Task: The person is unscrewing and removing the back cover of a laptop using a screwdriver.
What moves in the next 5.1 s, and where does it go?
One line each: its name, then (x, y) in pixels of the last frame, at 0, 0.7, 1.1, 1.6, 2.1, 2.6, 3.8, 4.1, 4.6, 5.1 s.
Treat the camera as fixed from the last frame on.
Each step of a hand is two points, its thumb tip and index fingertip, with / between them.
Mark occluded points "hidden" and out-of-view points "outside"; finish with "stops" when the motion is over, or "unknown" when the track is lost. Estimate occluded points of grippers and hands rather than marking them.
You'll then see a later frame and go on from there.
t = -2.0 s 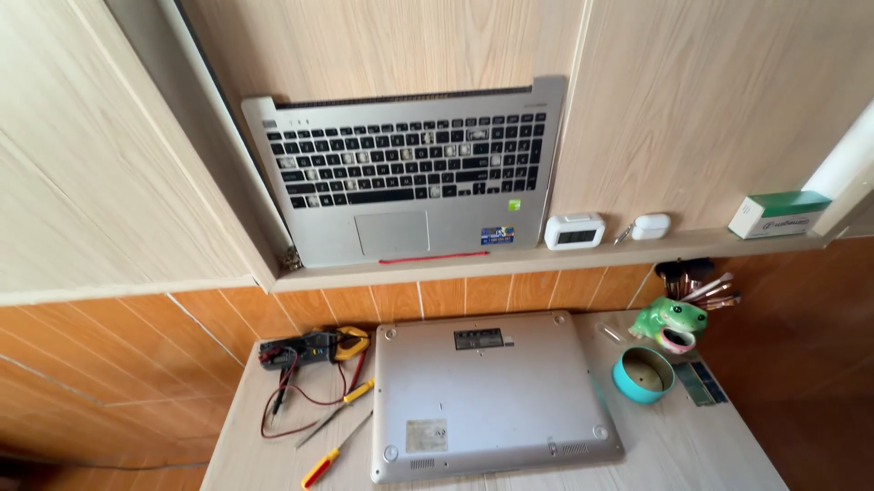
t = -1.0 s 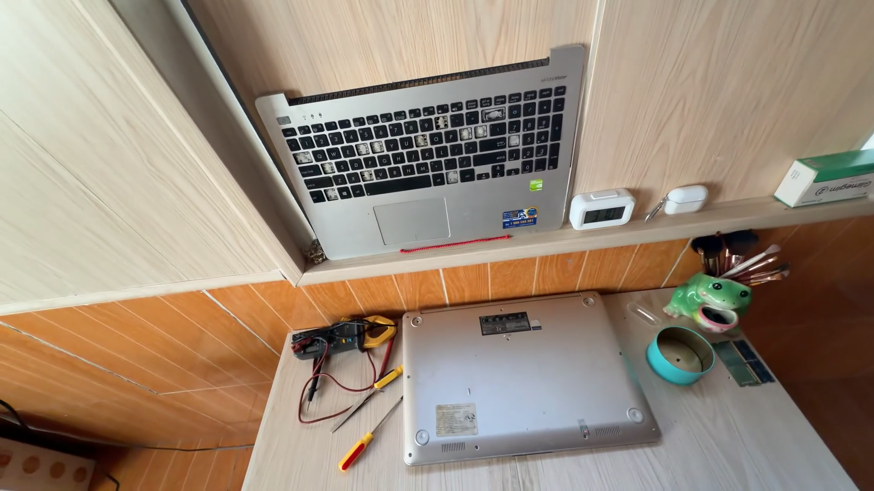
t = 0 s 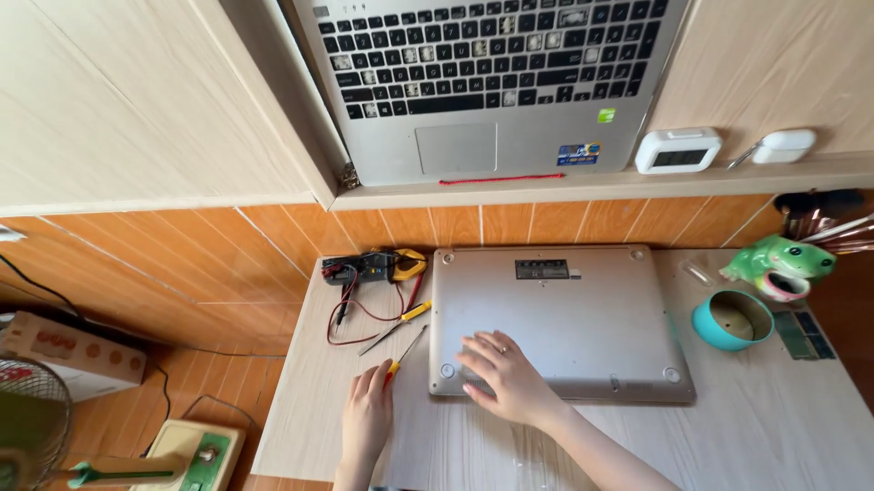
red and yellow screwdriver: (395, 367) (395, 378) (412, 372) (414, 367) (424, 367) (434, 368) stops
left hand: (390, 384)/(385, 363) (387, 396)/(399, 384) (398, 400)/(404, 388) (399, 397)/(408, 384) (407, 400)/(412, 388) (426, 391)/(416, 378) (420, 376)/(404, 375) (420, 373)/(407, 369) (419, 377)/(423, 361) (426, 374)/(411, 370)

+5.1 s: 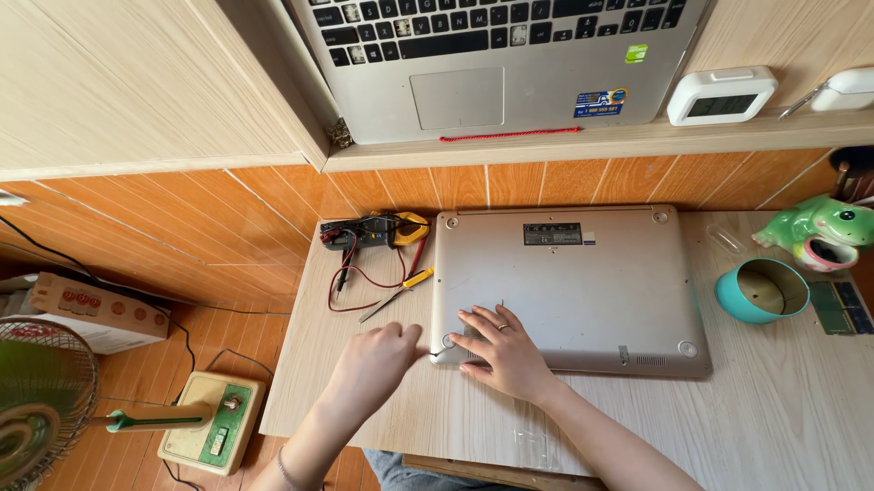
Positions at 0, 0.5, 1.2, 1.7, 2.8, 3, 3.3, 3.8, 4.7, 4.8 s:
red and yellow screwdriver: (427, 353) (429, 351) (426, 352) (416, 354) (377, 353) (377, 357) (381, 358) (376, 360) (373, 359) (367, 355)
tiny laptop screw: hidden hidden hidden (438, 354) (404, 309) stops
left hand: (419, 350)/(404, 345) (405, 357)/(418, 341) (416, 355)/(413, 343) (413, 352)/(387, 363) (367, 357)/(365, 360) (366, 359)/(366, 359) (369, 359)/(370, 362) (364, 357)/(368, 359) (361, 353)/(364, 355) (355, 355)/(359, 356)
right hand: (462, 371)/(452, 338) (462, 369)/(453, 337) (462, 370)/(453, 337) (463, 369)/(453, 337) (463, 370)/(454, 338) (463, 370)/(454, 339) (463, 369)/(453, 337) (630, 375)/(664, 315) (637, 382)/(694, 337) (644, 378)/(689, 329)

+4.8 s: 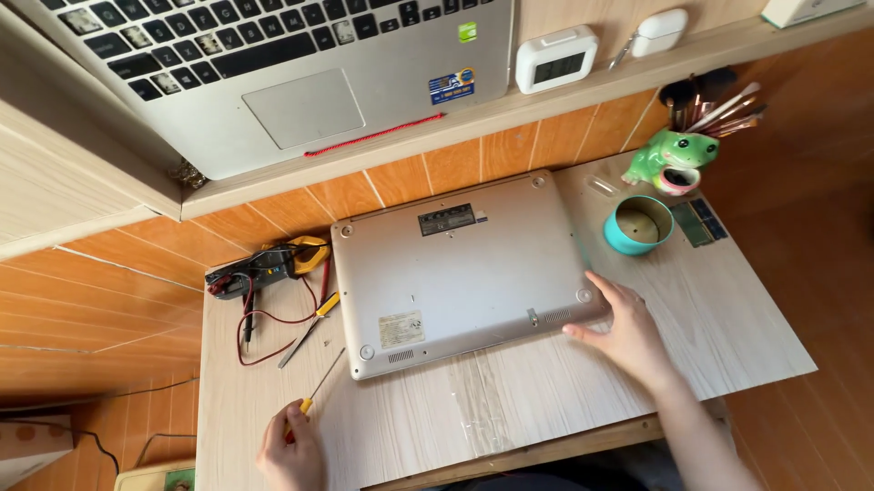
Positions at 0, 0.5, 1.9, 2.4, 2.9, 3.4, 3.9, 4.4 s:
red and yellow screwdriver: (309, 401) (540, 339) hidden hidden hidden hidden hidden hidden
left hand: (295, 406)/(301, 404) (531, 349)/(530, 336) (629, 310)/(622, 307) (643, 302)/(637, 299) (637, 302)/(631, 305) (653, 307)/(647, 305) (639, 306)/(639, 305) (637, 306)/(637, 306)
right hand: (569, 330)/(593, 274) (568, 241)/(557, 218) (586, 230)/(550, 222) (594, 242)/(560, 223) (576, 235)/(546, 229) stops

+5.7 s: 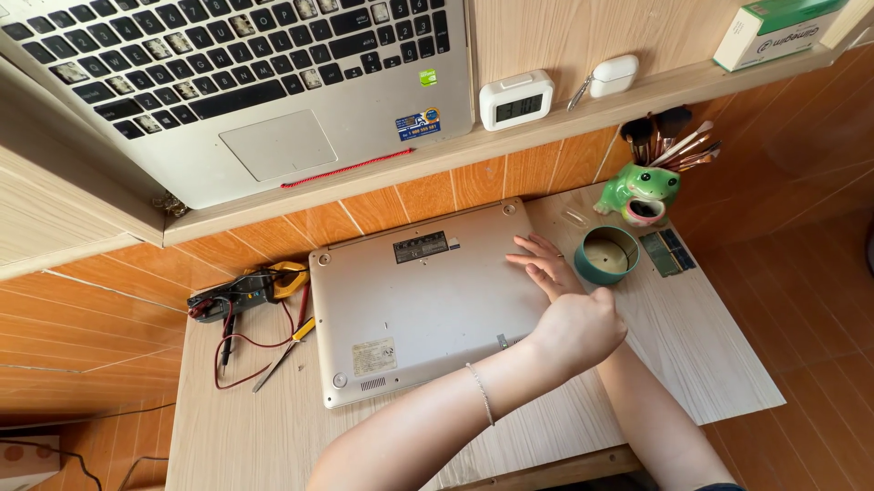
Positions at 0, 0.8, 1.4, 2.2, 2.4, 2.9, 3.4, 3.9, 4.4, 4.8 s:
red and yellow screwdriver: hidden hidden hidden (324, 388) (295, 408) (292, 410) (302, 403) (310, 401) (328, 393) (338, 388)
left hand: (592, 332)/(592, 331) (586, 331)/(584, 334) (564, 325)/(562, 328) (326, 395)/(317, 388) (297, 412)/(288, 409) (293, 413)/(282, 414) (302, 408)/(287, 413) (308, 408)/(294, 412) (321, 399)/(301, 420) (322, 401)/(314, 405)
right hand: (526, 269)/(508, 261) (527, 268)/(508, 260) (528, 269)/(509, 261) (504, 288)/(500, 264) (462, 322)/(456, 293) (356, 371)/(350, 347) stops

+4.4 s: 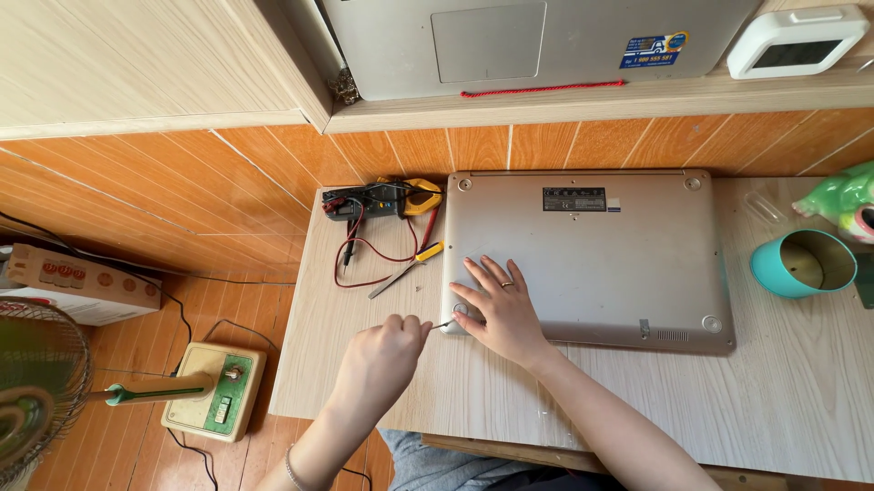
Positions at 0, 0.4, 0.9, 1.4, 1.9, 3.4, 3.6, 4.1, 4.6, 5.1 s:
left hand: (427, 330)/(403, 343) (426, 332)/(418, 334) (447, 338)/(448, 324) (440, 335)/(438, 329) (447, 331)/(446, 316) (435, 333)/(438, 322) (433, 324)/(430, 318) (434, 333)/(446, 312) (428, 331)/(439, 312) (450, 332)/(445, 322)

